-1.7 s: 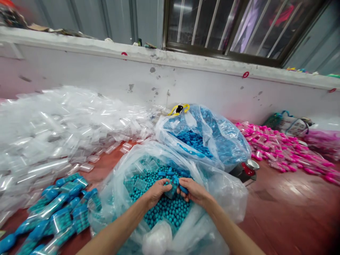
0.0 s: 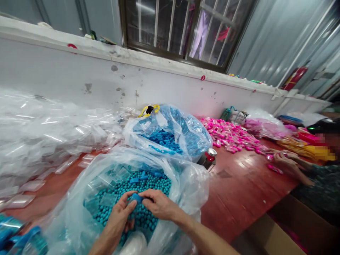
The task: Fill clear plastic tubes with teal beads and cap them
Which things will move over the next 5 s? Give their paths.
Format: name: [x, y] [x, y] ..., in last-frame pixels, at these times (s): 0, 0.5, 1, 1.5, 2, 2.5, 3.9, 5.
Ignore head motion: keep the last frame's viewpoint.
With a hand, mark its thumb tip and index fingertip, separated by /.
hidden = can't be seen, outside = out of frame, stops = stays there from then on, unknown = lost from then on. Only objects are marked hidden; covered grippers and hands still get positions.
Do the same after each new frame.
clear plastic tube: [131, 211] [126, 211] [124, 221] [122, 224] [57, 249] outside stops
blue tube cap: [136, 199] [135, 195] [131, 201] [129, 203] hidden hidden hidden hidden
clear plastic tube: hidden hidden hidden hidden [103, 204] hidden [125, 204] [127, 208]
blue tube cap: hidden hidden hidden hidden [133, 183] [143, 182] [143, 190] [130, 197]
left hand: [139, 197]/[137, 193] [137, 199]/[135, 186] [134, 206]/[133, 190] [132, 204]/[135, 198] [58, 219]/[67, 205] [113, 204]/[119, 202] [135, 192]/[134, 198] [134, 196]/[133, 189]
right hand: [144, 202]/[136, 202] [135, 208]/[135, 189] [129, 227]/[135, 193] [122, 231]/[130, 197] [139, 190]/[137, 188] [149, 182]/[146, 183] [147, 190]/[141, 190] [137, 196]/[136, 201]

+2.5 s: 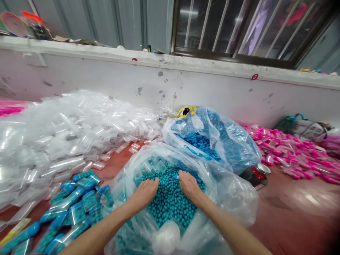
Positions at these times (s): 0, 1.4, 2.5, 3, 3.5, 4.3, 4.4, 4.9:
clear plastic tube: hidden [166, 191] [167, 194] [166, 192] [170, 199] [107, 205] [99, 205] [99, 205]
blue tube cap: [178, 177] [179, 184] [169, 186] [168, 184] [169, 185] [110, 190] [102, 191] [102, 191]
left hand: [154, 187]/[158, 187] [173, 183]/[171, 188] [173, 186]/[170, 180] [172, 188]/[170, 179] [174, 186]/[172, 183] [126, 185]/[126, 182] [141, 185]/[140, 186] [151, 185]/[154, 176]
right hand: [183, 179]/[180, 179] [183, 185]/[177, 183] [175, 188]/[174, 192] [172, 189]/[169, 176] [163, 206]/[167, 181] [177, 187]/[176, 185] [179, 178]/[179, 178] [183, 182]/[182, 179]

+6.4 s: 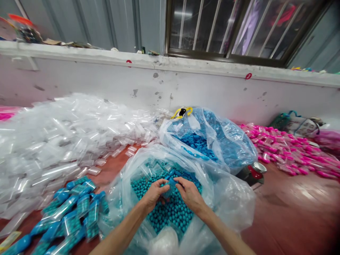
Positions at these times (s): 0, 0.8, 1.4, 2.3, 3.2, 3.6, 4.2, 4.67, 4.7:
clear plastic tube: [165, 191] [165, 199] [166, 203] [164, 208] [162, 208] hidden hidden hidden hidden
blue tube cap: [172, 183] [169, 189] [167, 193] [168, 197] [160, 196] hidden hidden hidden hidden
left hand: [171, 186]/[169, 185] [172, 191]/[169, 183] [171, 191]/[169, 186] [170, 197]/[170, 188] [162, 199]/[164, 195] unknown
right hand: [178, 184]/[173, 179] [174, 189]/[172, 194] [171, 202]/[168, 196] [177, 193]/[172, 184] [157, 222]/[160, 192] [168, 181]/[164, 182] [153, 175]/[151, 174] [157, 179]/[157, 179] [158, 179]/[158, 180]

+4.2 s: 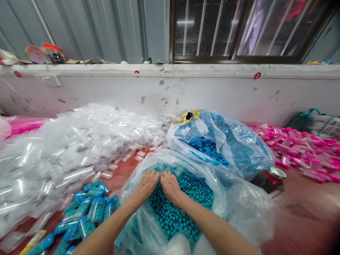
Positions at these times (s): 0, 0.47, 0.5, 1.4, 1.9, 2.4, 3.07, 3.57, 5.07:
clear plastic tube: hidden hidden hidden hidden hidden [164, 200] [164, 200] [164, 200] [178, 194]
pile of filled capped tubes: [82, 218] [82, 218] [82, 218] [82, 218] [82, 218] [82, 218] [62, 239] [79, 217] [79, 217]
left hand: [151, 180]/[157, 176] [160, 184]/[164, 185] [161, 185]/[164, 186] [147, 184]/[151, 174] [156, 189]/[161, 182] [135, 183]/[130, 176] [99, 221]/[103, 209] [106, 214]/[112, 205] [177, 201]/[179, 201]
right hand: [162, 180]/[160, 179] [167, 184]/[166, 185] [167, 184]/[167, 185] [169, 194]/[164, 191] [162, 194]/[160, 189] [172, 197]/[167, 186] [172, 199]/[167, 188] [172, 194]/[168, 189] [185, 190]/[183, 193]

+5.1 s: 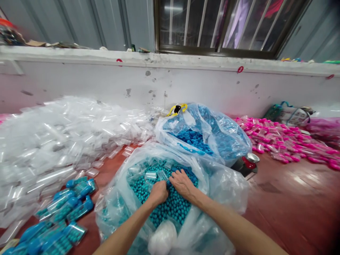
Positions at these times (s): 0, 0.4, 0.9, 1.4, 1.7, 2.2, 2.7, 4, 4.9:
clear plastic tube: [166, 185] [169, 185] [172, 186] [171, 188] [169, 189] [169, 194] [166, 198] [166, 204] [77, 222]
blue tube cap: hidden hidden hidden [177, 181] [174, 181] [172, 184] [168, 188] [164, 191] [89, 219]
left hand: [165, 191]/[167, 191] [173, 191]/[175, 189] [180, 186]/[176, 188] [178, 185]/[175, 184] [174, 183]/[174, 184] [174, 188]/[171, 177] [170, 189]/[168, 182] [168, 192]/[168, 188] [164, 183]/[169, 175]
right hand: [173, 181]/[171, 183] [187, 183]/[181, 181] [188, 184]/[183, 184] [180, 181]/[176, 181] [180, 183]/[177, 191] [178, 183]/[175, 192] [176, 189]/[173, 198] [158, 212]/[161, 187] [186, 181]/[183, 182]

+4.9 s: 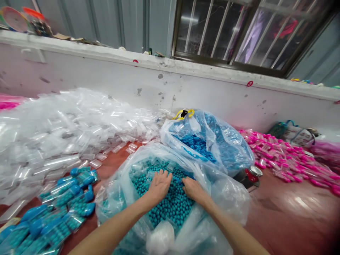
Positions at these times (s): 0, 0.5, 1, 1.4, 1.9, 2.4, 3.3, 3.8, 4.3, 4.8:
clear plastic tube: hidden hidden [177, 182] [170, 183] [171, 185] [172, 186] [166, 192] [165, 197] [164, 202] [166, 201]
blue tube cap: hidden hidden hidden hidden hidden hidden [170, 184] [168, 188] stops
left hand: [166, 183]/[171, 176] [169, 190]/[170, 188] [182, 178]/[181, 179] [175, 178]/[174, 180] [178, 180]/[176, 178] [182, 175]/[181, 175] [171, 188]/[172, 181] [171, 188]/[169, 181] [172, 192]/[169, 186] [173, 190]/[172, 184]
right hand: [187, 184]/[183, 186] [193, 190]/[189, 193] [183, 184]/[182, 179] [185, 190]/[186, 189] [180, 185]/[180, 185] [186, 180]/[184, 181] [175, 184]/[170, 190] [174, 189]/[170, 197] [174, 186]/[171, 179] [161, 212]/[166, 178]

